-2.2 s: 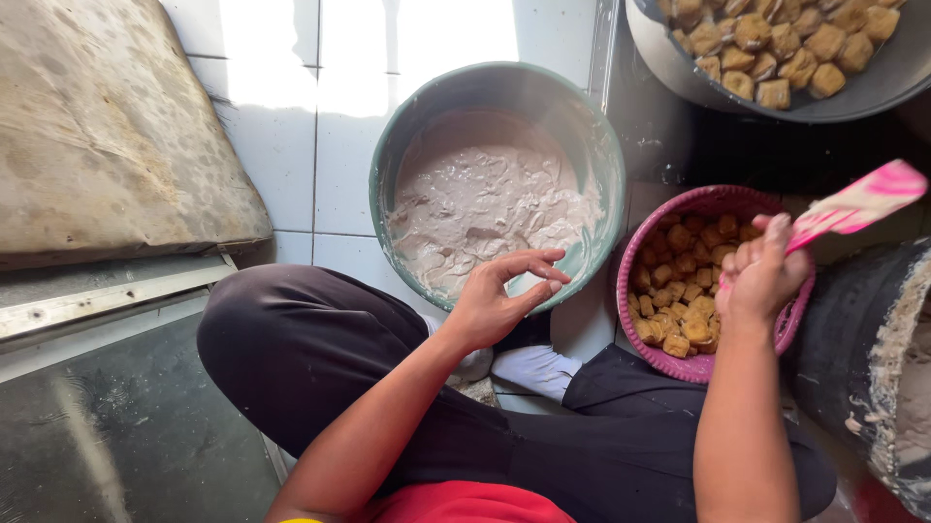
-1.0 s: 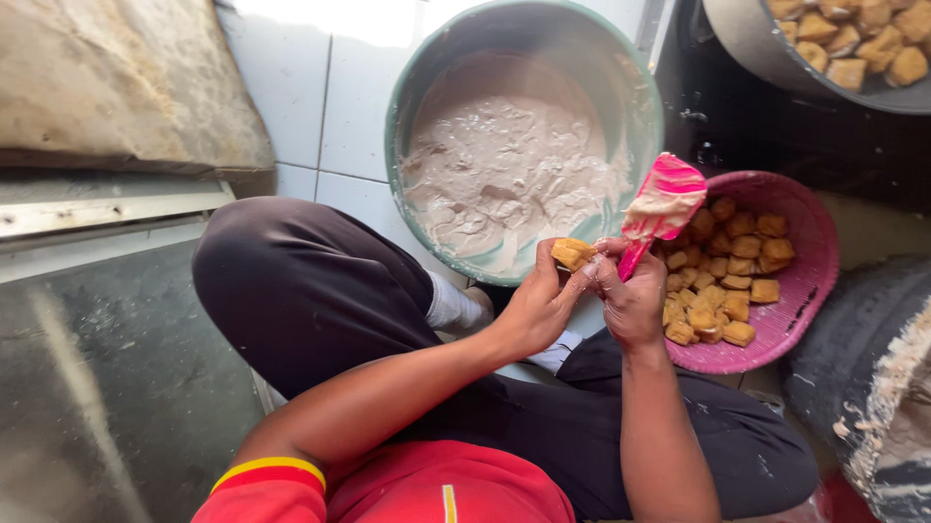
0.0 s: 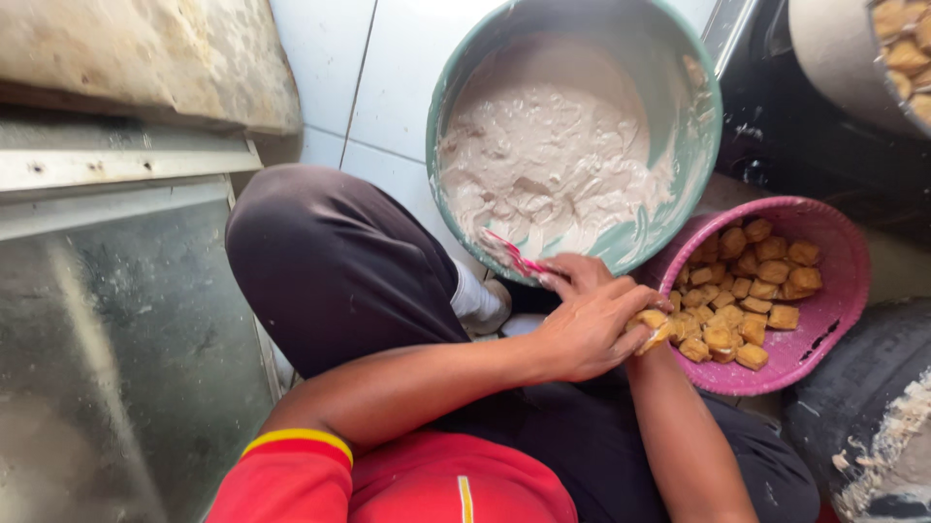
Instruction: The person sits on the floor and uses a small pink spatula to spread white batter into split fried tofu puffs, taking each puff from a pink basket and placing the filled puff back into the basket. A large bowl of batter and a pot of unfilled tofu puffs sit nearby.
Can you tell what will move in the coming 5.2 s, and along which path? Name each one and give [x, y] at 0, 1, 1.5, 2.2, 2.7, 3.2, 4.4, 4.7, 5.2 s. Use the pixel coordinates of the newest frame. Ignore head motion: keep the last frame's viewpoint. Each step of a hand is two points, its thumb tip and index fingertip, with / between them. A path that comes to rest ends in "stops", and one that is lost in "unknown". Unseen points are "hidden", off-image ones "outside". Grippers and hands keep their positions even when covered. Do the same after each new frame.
pink spatula: [521, 261] [686, 241] [633, 249] [667, 265] [674, 289] [675, 275] [835, 284] [753, 271] [741, 247]
fried tofu puff: [652, 327] [628, 279] [610, 217] [630, 238] [606, 221] [624, 239] hidden hidden hidden
left hand: [651, 332]/[668, 304] [614, 266]/[621, 268] [600, 215]/[600, 204] [639, 274]/[632, 180] [605, 227]/[633, 191] [619, 257]/[628, 188] [593, 256]/[616, 215] [586, 250]/[606, 216] [655, 308]/[672, 253]
right hand: [547, 277]/[543, 262] [646, 275]/[640, 274] [642, 282]/[615, 277] [664, 295]/[678, 288] [682, 321]/[689, 310] [659, 310]/[623, 300] [776, 275]/[781, 275] [704, 264]/[719, 271] [681, 280]/[687, 275]

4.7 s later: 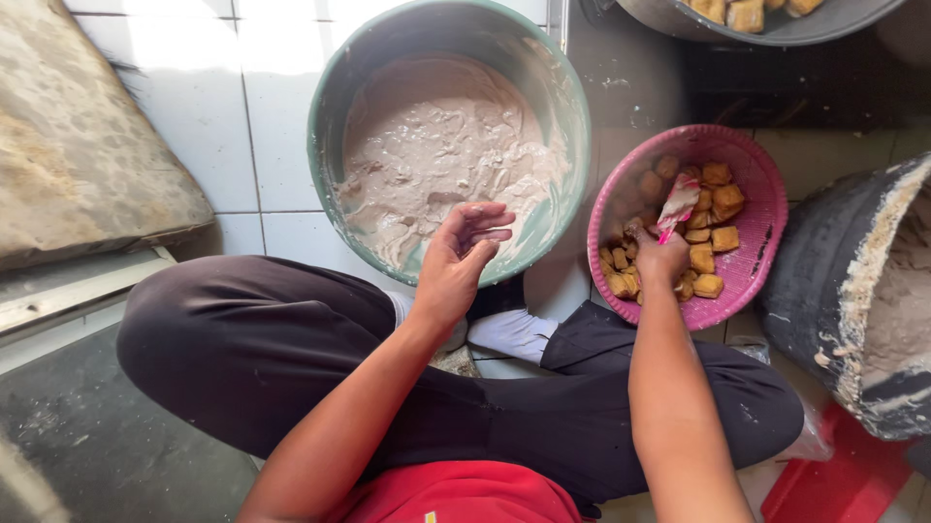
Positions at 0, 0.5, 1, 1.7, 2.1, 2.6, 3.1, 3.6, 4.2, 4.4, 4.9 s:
pink spatula: [676, 208] [636, 193] [595, 196] [541, 224] [558, 218] [579, 224] [553, 216] [539, 252] [531, 244] [610, 222] outside
fried tofu puff: hidden [576, 234] [541, 245] [504, 219] [523, 221] [546, 230] [483, 216] [478, 228] [485, 229] [524, 256] outside
left hand: [492, 245]/[499, 207] [562, 278]/[557, 223] [521, 241]/[525, 243] [510, 230]/[494, 216] [526, 262]/[524, 193] [537, 287]/[537, 201] [505, 237]/[491, 201] [492, 232]/[490, 207] [501, 253]/[493, 224] [529, 274]/[524, 247] [520, 256]/[518, 230]
right hand: [631, 216]/[648, 217] [595, 241]/[601, 234] [556, 243]/[564, 236] [543, 257]/[519, 265] [560, 241]/[552, 244] [572, 248]/[575, 245] [556, 244]/[567, 244] [562, 281]/[578, 267] [533, 281]/[510, 294] [537, 278]/[536, 248] outside

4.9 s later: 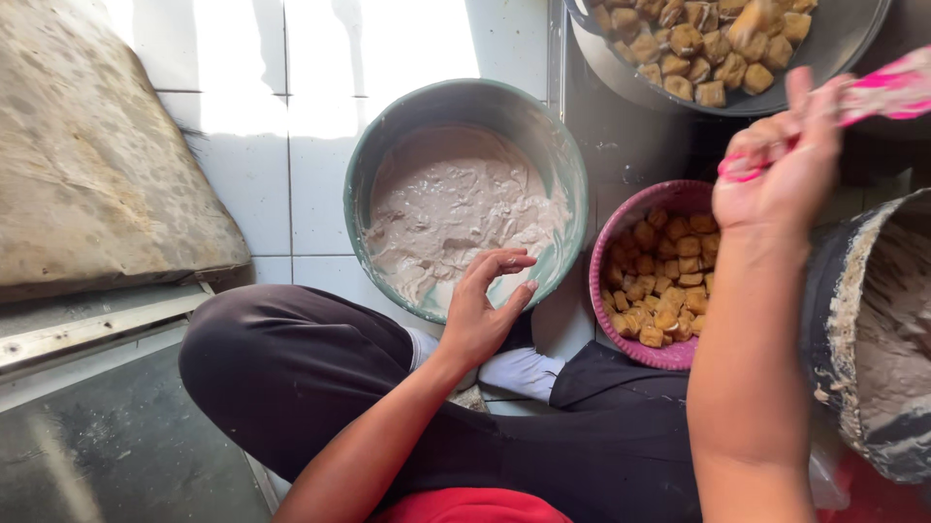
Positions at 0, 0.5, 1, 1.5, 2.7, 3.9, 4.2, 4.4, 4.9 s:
pink spatula: [866, 99] [716, 242] [665, 245] [646, 210] [491, 307] [554, 262] [543, 261] [557, 249] [563, 269]
fried tofu puff: hidden hidden hidden [580, 259] [426, 225] [500, 255] [508, 253] [527, 255] [509, 256]
left hand: [531, 287]/[528, 265] [516, 283]/[518, 253] [503, 283]/[484, 220] [568, 296]/[541, 251] [422, 233]/[419, 200] [508, 250]/[508, 250] [515, 258]/[514, 224] [523, 289]/[519, 227] [521, 274]/[508, 241]
right hand: [849, 89]/[796, 77] [658, 257]/[666, 250] [635, 261]/[652, 259] [602, 253]/[602, 252] [517, 311]/[508, 309] [571, 284]/[536, 295] [556, 284]/[546, 276] [567, 274]/[567, 263] [570, 286]/[578, 271]

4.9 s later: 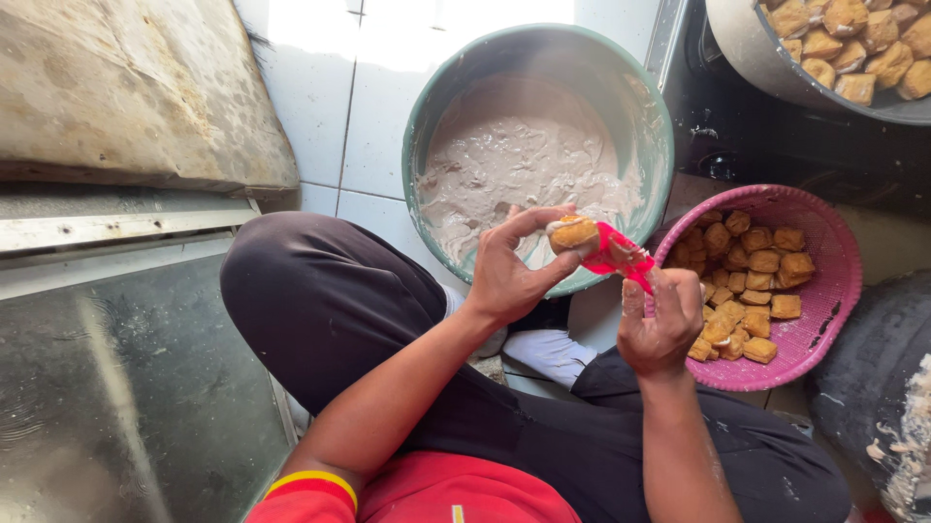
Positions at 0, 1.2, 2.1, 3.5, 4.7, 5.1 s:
pink spatula: [626, 259] [590, 239] outside [796, 259] [554, 258] [634, 227]
fried tofu puff: [573, 234] [534, 210] [873, 40] hidden hidden hidden
fried tofu puff: hidden hidden hidden [687, 291] [506, 191] [582, 269]
left hand: [582, 256]/[575, 217] [542, 229]/[536, 168] [585, 279]/[583, 204] [562, 217]/[572, 201] [509, 190]/[502, 172] [586, 270]/[585, 256]
right hand: [630, 278]/[642, 264] [597, 275]/[576, 279] outside/[930, 45] [703, 295]/[740, 295] [571, 282]/[560, 264] [597, 278]/[601, 257]

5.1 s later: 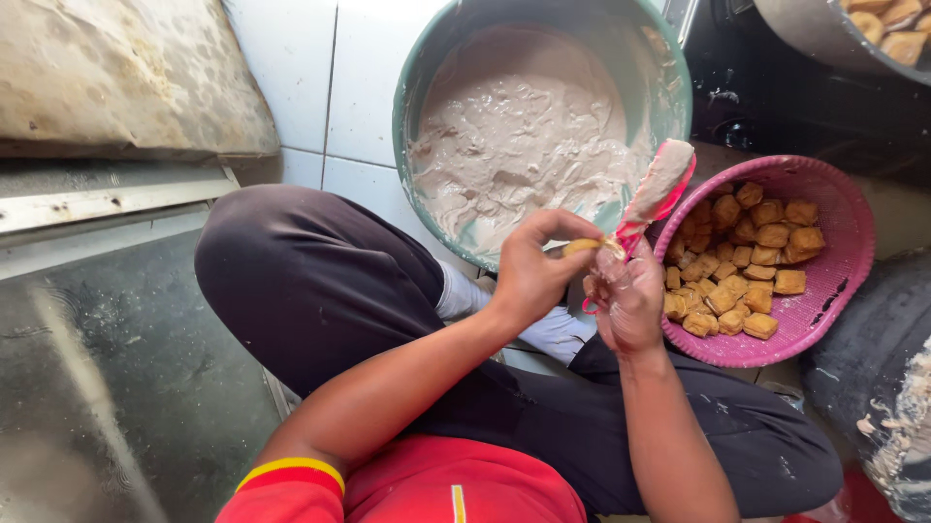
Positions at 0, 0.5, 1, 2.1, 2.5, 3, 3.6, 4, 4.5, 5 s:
pink spatula: [647, 203] [683, 202] [616, 221] [606, 259] [597, 264] [722, 190] [896, 237] [723, 251] [762, 207] [575, 208]
fried tofu puff: [589, 248] [600, 246] [594, 197] [578, 212] [588, 230] [662, 214] hidden hidden hidden hidden
fried tofu puff: hidden hidden hidden hidden hidden hidden hidden hidden [664, 251] [546, 169]
left hand: [593, 250]/[593, 235] [600, 236]/[607, 241] [571, 222]/[578, 167] [563, 217]/[581, 194] [594, 256]/[600, 219] [624, 287]/[616, 201] [594, 243]/[602, 233] [578, 220]/[584, 200] [626, 268]/[625, 218] [539, 171]/[536, 146]
right hand: [605, 258]/[609, 235] [633, 252]/[635, 244] [622, 249]/[606, 248] [630, 289]/[645, 277] [611, 284]/[592, 292] [648, 231]/[649, 220] [831, 216]/[803, 240] [682, 269]/[704, 259] [685, 256]/[686, 243] [584, 217]/[581, 206]

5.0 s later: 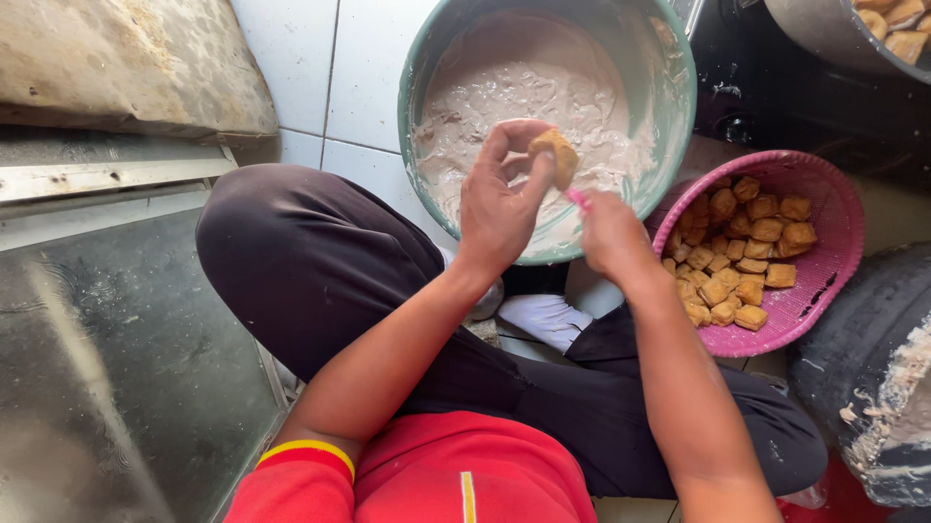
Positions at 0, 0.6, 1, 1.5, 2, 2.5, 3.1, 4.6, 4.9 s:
pink spatula: [576, 198] [530, 243] [662, 180] [671, 181] [662, 188] [609, 207] [635, 210] outside outside
fried tofu puff: [554, 155] [517, 136] [591, 223] [601, 232] [588, 198] [578, 179] [596, 191] hidden hidden
left hand: [548, 158]/[545, 132] [513, 146]/[507, 119] [593, 231]/[582, 217] [589, 225]/[600, 232] [571, 198]/[580, 202] [572, 193]/[579, 182] [593, 224]/[583, 165] [610, 260]/[616, 215] [596, 240]/[602, 230]
right hand: [585, 207]/[582, 196] [552, 255]/[538, 245] [591, 239]/[615, 220] [623, 229]/[619, 224] [636, 225]/[614, 226] [618, 236]/[617, 226] [629, 239]/[637, 231] outside [860, 193]/[848, 193]

